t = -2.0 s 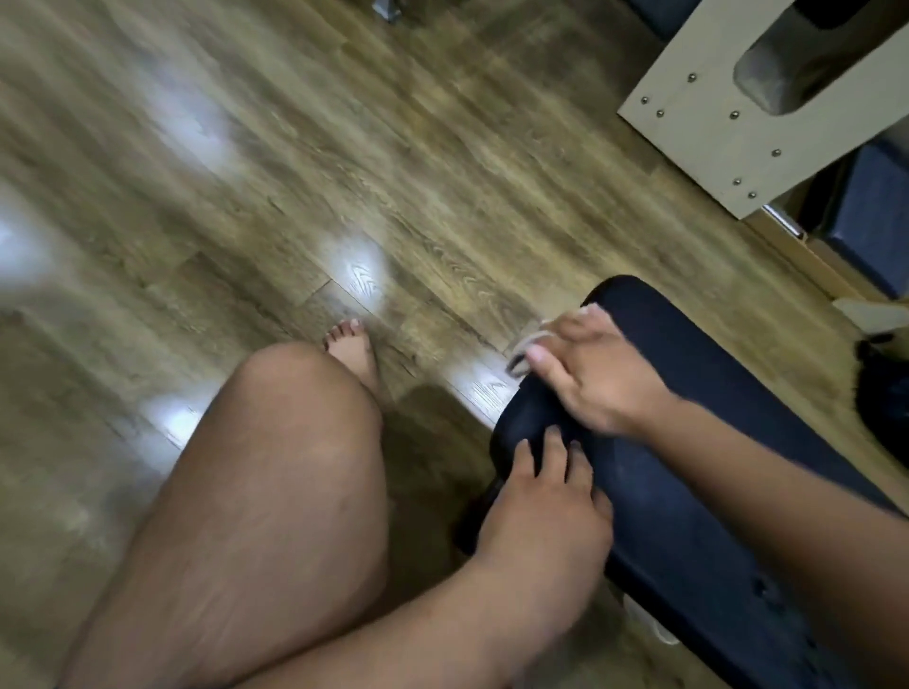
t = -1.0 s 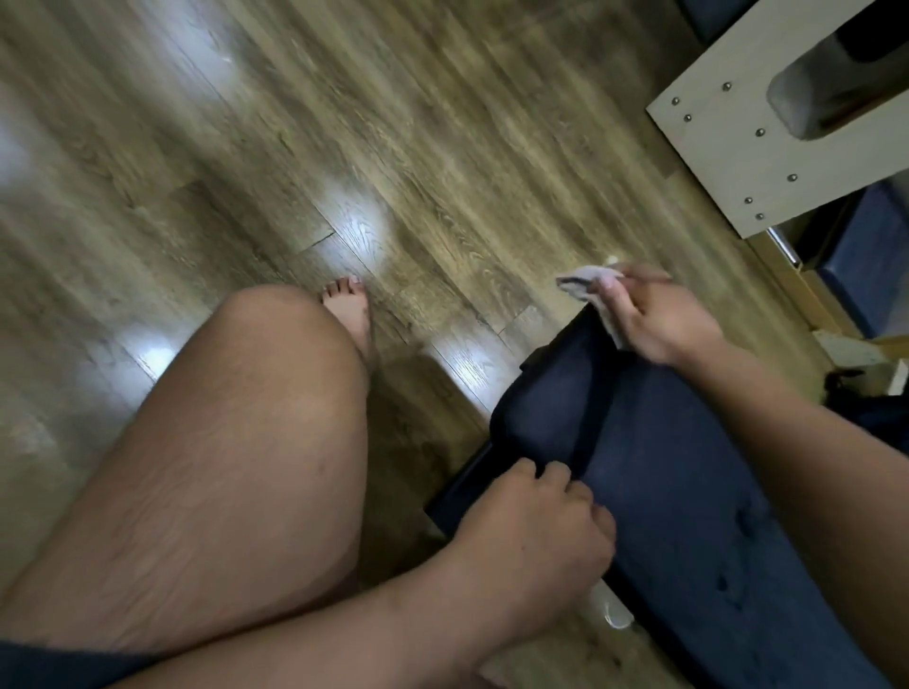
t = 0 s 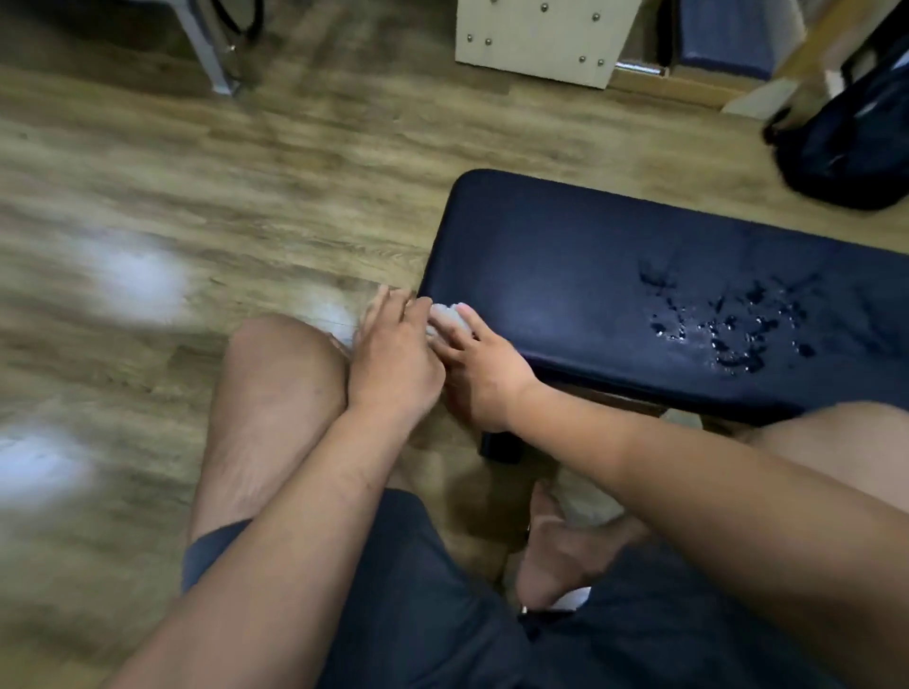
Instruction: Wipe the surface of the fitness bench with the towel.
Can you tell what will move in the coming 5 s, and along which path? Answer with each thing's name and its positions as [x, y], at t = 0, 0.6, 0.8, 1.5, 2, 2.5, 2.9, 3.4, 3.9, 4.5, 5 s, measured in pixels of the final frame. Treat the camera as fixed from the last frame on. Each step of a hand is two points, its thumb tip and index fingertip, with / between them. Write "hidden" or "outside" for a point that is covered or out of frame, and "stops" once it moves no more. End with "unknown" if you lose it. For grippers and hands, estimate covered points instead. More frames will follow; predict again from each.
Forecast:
small white towel: [449, 321] [555, 353] [540, 347] [621, 357] [605, 292] [630, 261] [637, 287] [661, 370] [714, 404] [685, 420] [680, 430]
left hand: [415, 335]/[424, 291] [430, 376]/[449, 304] [463, 377]/[482, 303] [509, 370]/[501, 306] [524, 354]/[509, 302] [572, 358]/[551, 295] [571, 359]/[548, 295] [572, 361]/[549, 299] [662, 413]/[683, 374] [664, 430]/[689, 386] [694, 438]/[709, 384]
right hand: [443, 385]/[414, 346] [592, 423]/[561, 380] [576, 411]/[545, 377] [604, 424]/[609, 363] [559, 341]/[585, 294] [595, 291]/[622, 259] [599, 338]/[622, 299] [697, 355]/[720, 313] [713, 360]/[705, 343] [781, 364]/[743, 366] [706, 421]/[658, 449]

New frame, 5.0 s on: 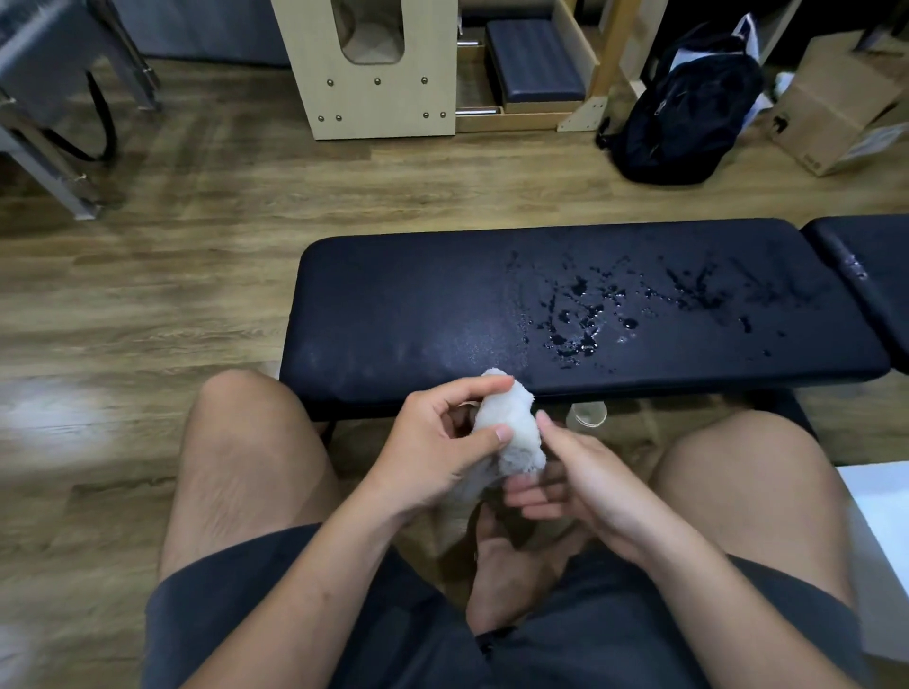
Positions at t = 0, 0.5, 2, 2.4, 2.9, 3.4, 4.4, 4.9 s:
small white towel: [507, 430] [511, 463] [655, 343] [490, 348] [483, 325] [576, 297] [497, 289] [481, 276]
left hand: [509, 436]/[509, 385] [496, 456]/[505, 389] [446, 427]/[447, 353] [438, 412]/[448, 353] [437, 416]/[452, 356] [438, 411]/[449, 358] [448, 390]/[440, 320] [447, 395]/[441, 332]
right hand: [529, 415]/[507, 451] [508, 434]/[530, 413] [658, 350]/[658, 348] [501, 372]/[496, 370] [478, 362]/[472, 357] [582, 336]/[572, 321] [511, 321]/[499, 307] [473, 321]/[465, 291]

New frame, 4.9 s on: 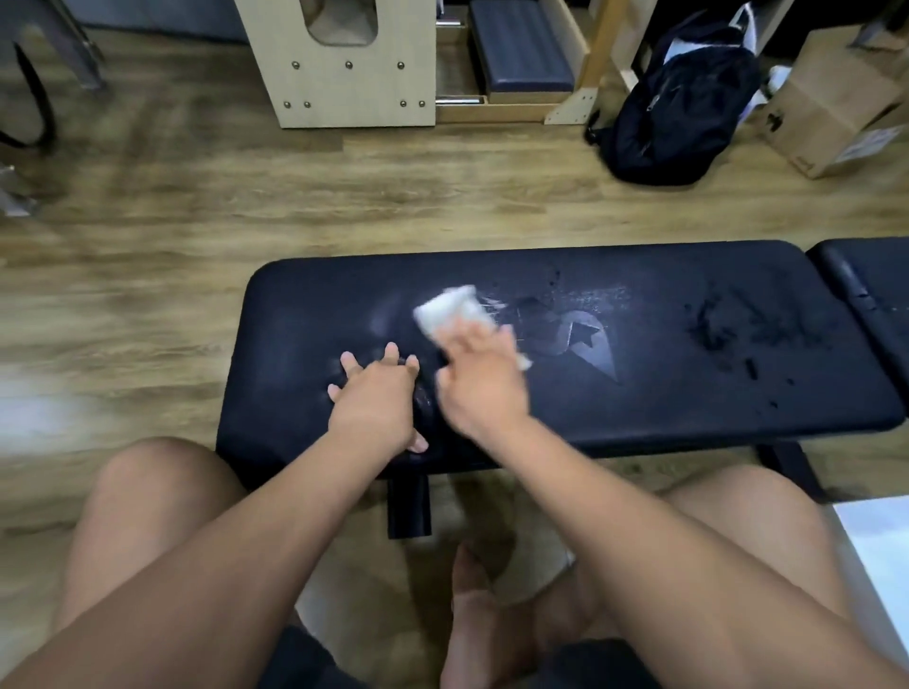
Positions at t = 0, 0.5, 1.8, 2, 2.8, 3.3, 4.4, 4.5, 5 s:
small white towel: [456, 314] [622, 249] [656, 348] [574, 367] [436, 401] [516, 381] [616, 284] [565, 278] [585, 245]
left hand: [416, 455]/[411, 376] [412, 459]/[406, 378] [421, 444]/[411, 358] [420, 443]/[412, 360] [418, 438]/[400, 361] [424, 440]/[385, 398] [385, 464]/[351, 375] stops
right hand: [445, 369]/[438, 330] [613, 284]/[613, 275] [658, 398]/[646, 358] [544, 442]/[538, 403] [441, 486]/[429, 444] [504, 449]/[504, 413] [606, 323]/[604, 312] [548, 322]/[556, 312] [580, 275]/[575, 262]

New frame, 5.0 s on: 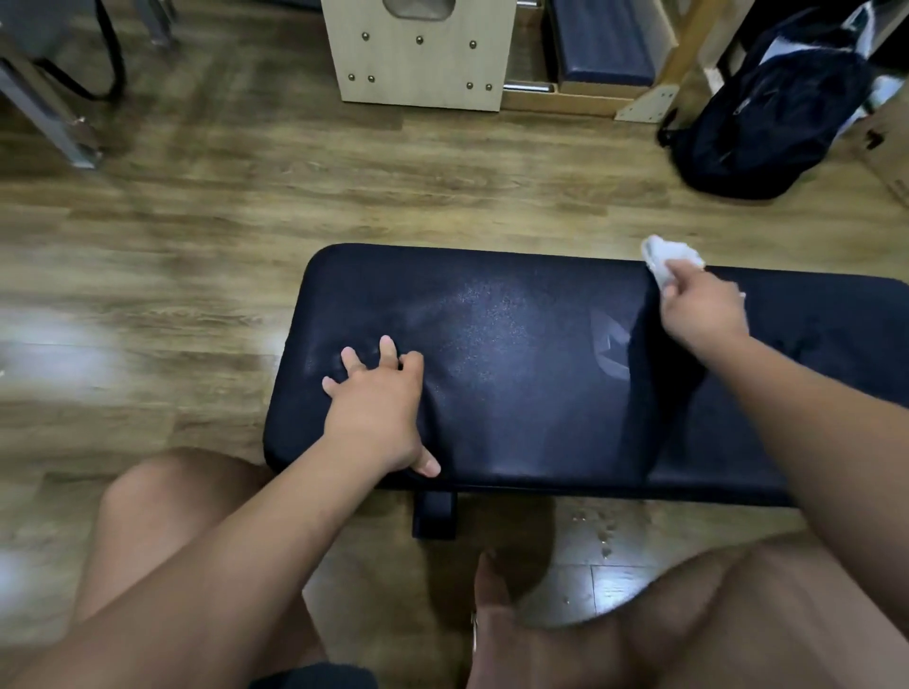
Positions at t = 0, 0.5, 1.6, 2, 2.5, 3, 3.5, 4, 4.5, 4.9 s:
small white towel: [672, 261] [632, 406] [856, 422] [863, 419] [778, 428] [739, 398] outside [836, 415] [761, 422] [876, 419]
left hand: [430, 473]/[405, 373] [436, 460]/[442, 374] [649, 519]/[628, 433] [636, 511]/[631, 430] [625, 519]/[630, 432] [680, 489]/[686, 423] [737, 473]/[691, 407] [738, 464]/[713, 401] [741, 469]/[707, 416] [694, 464]/[710, 402]
right hand: [662, 293]/[655, 278] [646, 465]/[626, 417] [818, 462]/[823, 416] [815, 460]/[821, 416] [787, 490]/[767, 425] [734, 461]/[718, 411] outside [905, 478]/[874, 444] [787, 475]/[756, 433] [883, 474]/[858, 432]

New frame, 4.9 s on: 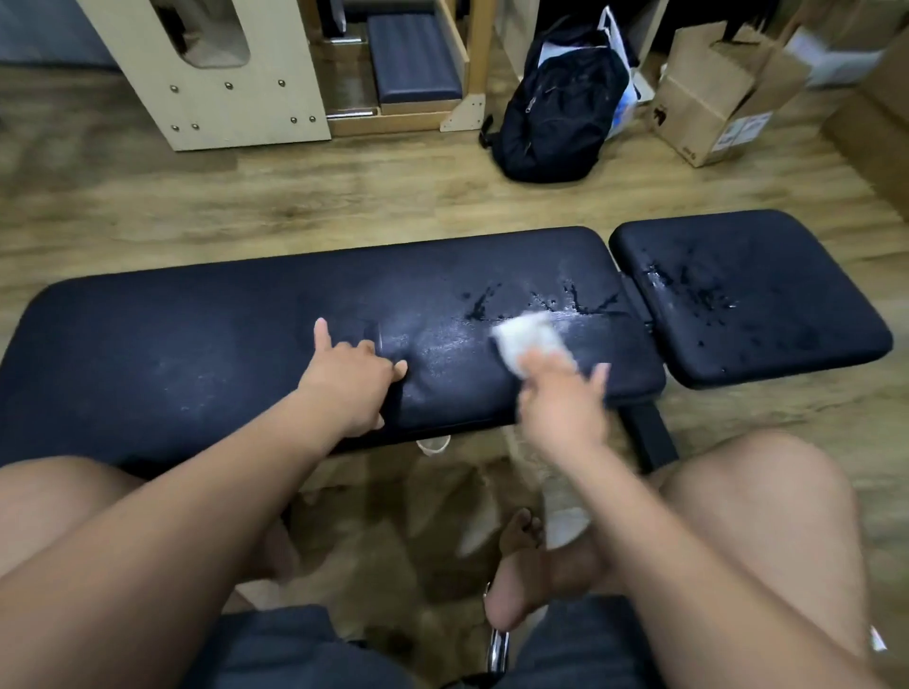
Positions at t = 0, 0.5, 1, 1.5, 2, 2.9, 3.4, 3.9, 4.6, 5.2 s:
small white towel: [530, 342] [607, 337] [561, 361] [571, 349] [396, 369] [314, 383] [585, 336] [422, 332] [459, 297] [409, 307]
left hand: [383, 413]/[403, 357] [379, 411]/[399, 351] [369, 419]/[378, 372] [375, 412]/[381, 362] [374, 410]/[352, 348] [320, 443]/[283, 361] [433, 462]/[425, 385] [423, 400]/[381, 350] [425, 400]/[403, 323] [423, 408]/[402, 328]
right hand: [535, 386]/[528, 358] [589, 380]/[591, 367] [534, 413]/[560, 373] [577, 377]/[584, 370] [400, 411]/[401, 373] [317, 419]/[318, 391] [613, 375]/[600, 359] [446, 357]/[444, 353] [485, 324]/[484, 323] [445, 328]/[427, 321]

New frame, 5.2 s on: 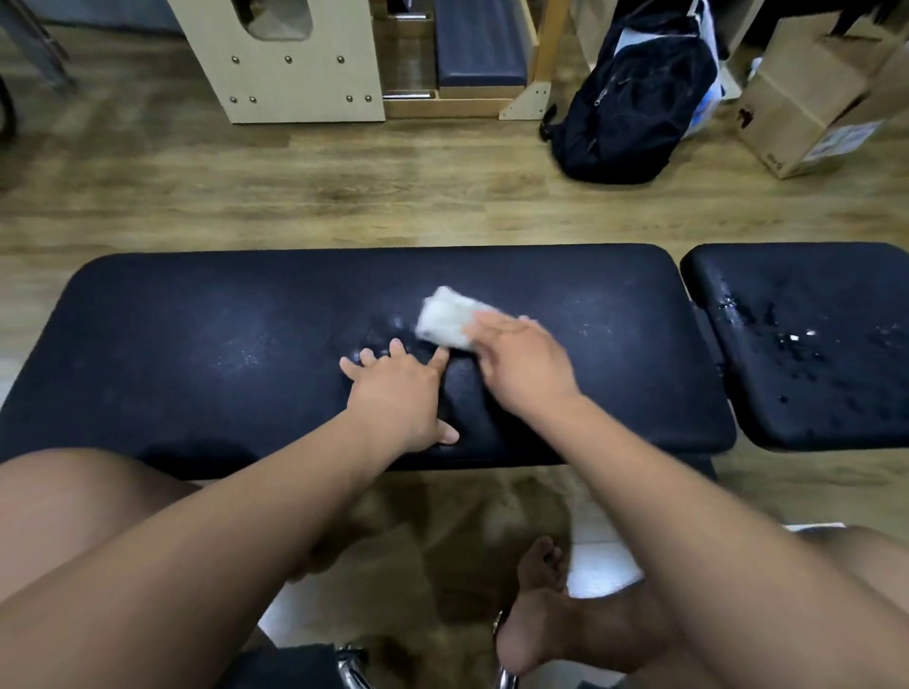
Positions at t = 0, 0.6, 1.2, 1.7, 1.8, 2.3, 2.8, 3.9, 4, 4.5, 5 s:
small white towel: [453, 320] [400, 266] [640, 246] [652, 239] [630, 238] [678, 290] [711, 373] [690, 455] [554, 455] [655, 450] [677, 448]
right hand: [490, 348]/[471, 336] [419, 295]/[403, 287] [659, 278]/[644, 265] [663, 265]/[655, 255] [651, 244]/[643, 243] [695, 340]/[685, 332] [709, 419]/[714, 399] [657, 470]/[679, 456] [560, 475]/[576, 458] [598, 470]/[621, 463] [670, 452]/[691, 456]

